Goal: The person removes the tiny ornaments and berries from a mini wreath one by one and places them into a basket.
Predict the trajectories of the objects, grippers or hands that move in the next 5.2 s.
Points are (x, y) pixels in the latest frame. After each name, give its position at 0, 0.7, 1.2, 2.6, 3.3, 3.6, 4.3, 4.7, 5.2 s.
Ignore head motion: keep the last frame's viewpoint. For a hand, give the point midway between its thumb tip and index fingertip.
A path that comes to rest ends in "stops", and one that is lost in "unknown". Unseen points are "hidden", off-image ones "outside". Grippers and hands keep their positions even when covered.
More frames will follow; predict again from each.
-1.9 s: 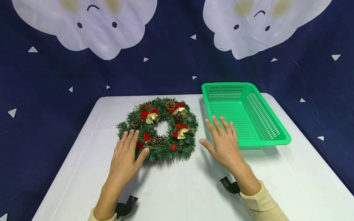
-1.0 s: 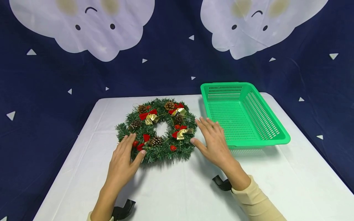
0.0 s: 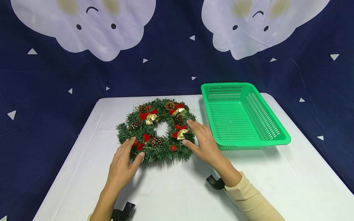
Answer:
right hand: (185, 131) (175, 138) (168, 137) (158, 136) (155, 139) stops

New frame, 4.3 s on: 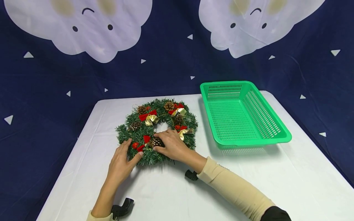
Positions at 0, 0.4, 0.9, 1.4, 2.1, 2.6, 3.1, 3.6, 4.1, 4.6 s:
white-tipped pine cone: (157, 142) (156, 143) (158, 141) (160, 136) (166, 130) (177, 124) (188, 118) (199, 114) (209, 112) (217, 111)
right hand: (154, 142) (153, 142) (154, 140) (157, 135) (164, 129) (175, 123) (186, 117) (197, 113) (209, 111) (217, 109)

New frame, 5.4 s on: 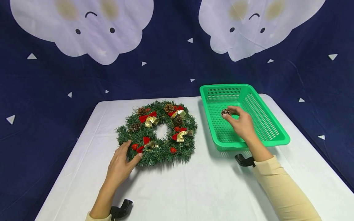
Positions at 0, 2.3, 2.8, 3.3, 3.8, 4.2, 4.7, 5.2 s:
white-tipped pine cone: (226, 113) (232, 131) stops
right hand: (227, 110) (232, 119) (232, 116) (225, 113) (215, 111) (208, 110) (200, 109) (192, 110)

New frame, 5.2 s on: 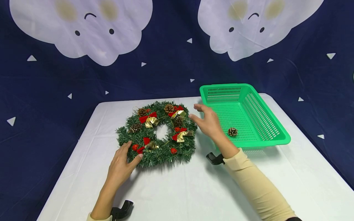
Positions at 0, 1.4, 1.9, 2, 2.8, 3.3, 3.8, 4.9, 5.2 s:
brown pine cone with pale tips: (178, 123) (179, 120) (180, 120) (180, 120) (181, 121) (181, 121) (182, 120) (178, 115) (180, 113)
right hand: (192, 110) (180, 116) (179, 118) (179, 118) (178, 119) (178, 119) (179, 119) (177, 115) (178, 113)

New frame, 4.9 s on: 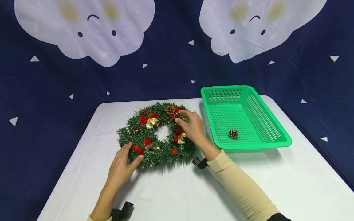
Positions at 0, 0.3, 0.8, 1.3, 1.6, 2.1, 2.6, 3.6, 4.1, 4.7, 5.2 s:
brown pine cone with pale tips: (179, 116) (180, 115) (186, 112) (195, 111) (201, 111) (208, 110) (215, 110) (227, 113) (231, 116) (233, 119) (235, 122)
right hand: (177, 116) (179, 114) (185, 111) (195, 109) (201, 108) (210, 107) (217, 107) (229, 110) (233, 112) (234, 116) (236, 118)

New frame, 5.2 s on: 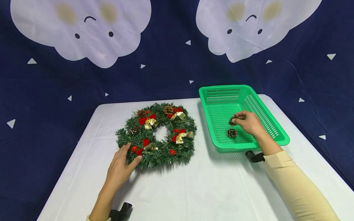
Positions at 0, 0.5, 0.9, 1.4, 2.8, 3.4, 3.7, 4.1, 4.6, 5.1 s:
right hand: (235, 118) (235, 119) (235, 116) (232, 113) (206, 109) (192, 110) (187, 111) (181, 110) (171, 113) (161, 115)

